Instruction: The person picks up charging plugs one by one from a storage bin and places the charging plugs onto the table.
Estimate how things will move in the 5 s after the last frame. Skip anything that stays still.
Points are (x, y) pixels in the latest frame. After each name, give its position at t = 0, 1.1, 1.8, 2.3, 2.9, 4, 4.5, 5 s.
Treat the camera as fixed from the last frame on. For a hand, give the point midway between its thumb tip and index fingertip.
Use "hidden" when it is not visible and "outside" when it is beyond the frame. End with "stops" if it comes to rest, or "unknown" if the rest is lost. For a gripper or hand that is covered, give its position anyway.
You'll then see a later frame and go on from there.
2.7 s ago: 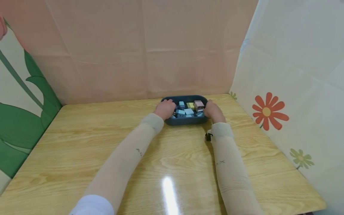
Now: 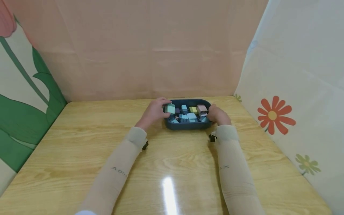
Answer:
mint green charging plug: (170, 109) (123, 112) (120, 116) (120, 117) (118, 119) stops
left hand: (180, 108) (130, 111) (128, 114) (128, 116) (126, 117) (127, 114) (131, 108) (147, 108)

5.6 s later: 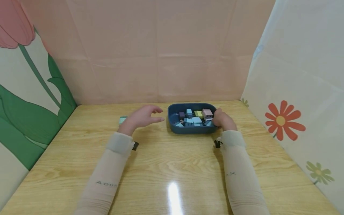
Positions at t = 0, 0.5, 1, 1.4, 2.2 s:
left hand: (172, 116) (187, 122) (191, 123) (191, 124) (188, 121)

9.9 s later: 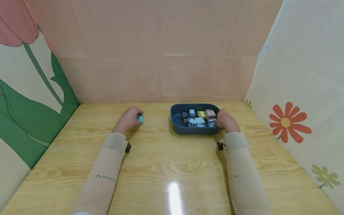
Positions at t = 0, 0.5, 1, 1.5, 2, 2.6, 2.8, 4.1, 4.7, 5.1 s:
left hand: (151, 118) (151, 117) (148, 115) (148, 118) (148, 118) (153, 115) (154, 115) (196, 118) (204, 119) (204, 120)

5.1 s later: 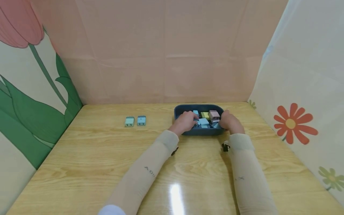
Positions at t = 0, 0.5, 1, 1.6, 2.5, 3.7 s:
light blue charging plug: (197, 122) (197, 122) (197, 122) (198, 122) (197, 121) (195, 112)
left hand: (208, 121) (206, 121) (204, 122) (206, 121) (205, 119) (203, 111)

